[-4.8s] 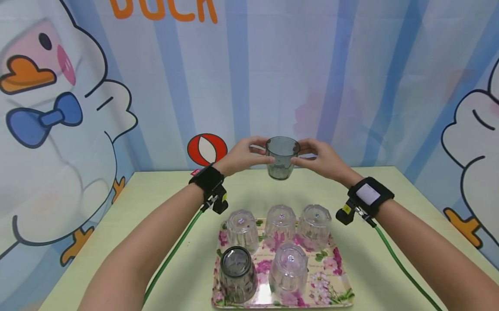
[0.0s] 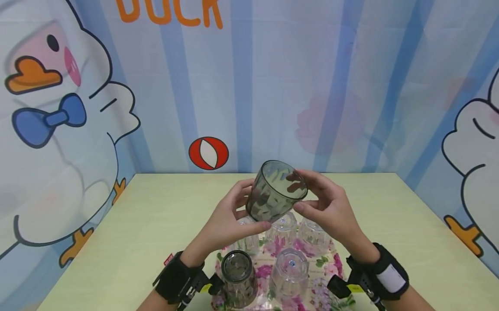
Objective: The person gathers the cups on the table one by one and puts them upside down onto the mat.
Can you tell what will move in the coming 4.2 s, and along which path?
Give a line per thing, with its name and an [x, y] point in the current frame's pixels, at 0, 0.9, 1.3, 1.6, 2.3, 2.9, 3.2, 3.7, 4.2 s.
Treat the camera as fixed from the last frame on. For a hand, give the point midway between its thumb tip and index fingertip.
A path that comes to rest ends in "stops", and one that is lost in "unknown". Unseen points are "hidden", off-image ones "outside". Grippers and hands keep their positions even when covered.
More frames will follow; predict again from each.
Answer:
dark tinted glass cup: [275, 192] [272, 190] [270, 190] [268, 190] [266, 192] stops
left hand: [263, 198] [260, 194] [256, 191] [252, 189] [249, 187] stops
right hand: [290, 184] [290, 187] [289, 191] [288, 194] [283, 199] [280, 200] [283, 193] [273, 195] [273, 193]

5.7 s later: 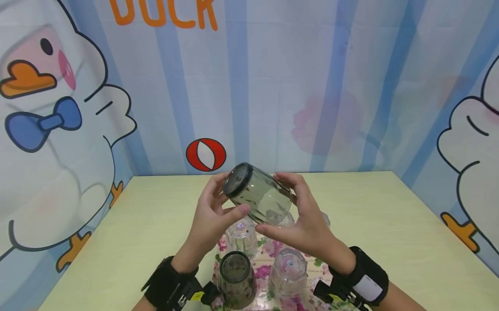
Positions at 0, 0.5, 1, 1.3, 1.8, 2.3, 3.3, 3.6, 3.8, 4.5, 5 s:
dark tinted glass cup: [259, 194] [265, 206] [272, 213] [281, 218] [305, 236] [323, 249] [336, 269] [336, 274] [334, 275] stops
left hand: [243, 187] [253, 193] [260, 199] [270, 206] [295, 220] [314, 232] [327, 250] [326, 255] [324, 254] [321, 258] [320, 260]
right hand: [264, 196] [267, 190] [274, 201] [286, 206] [308, 222] [323, 228] [335, 248] [333, 253] [331, 254] [329, 257] [329, 259]

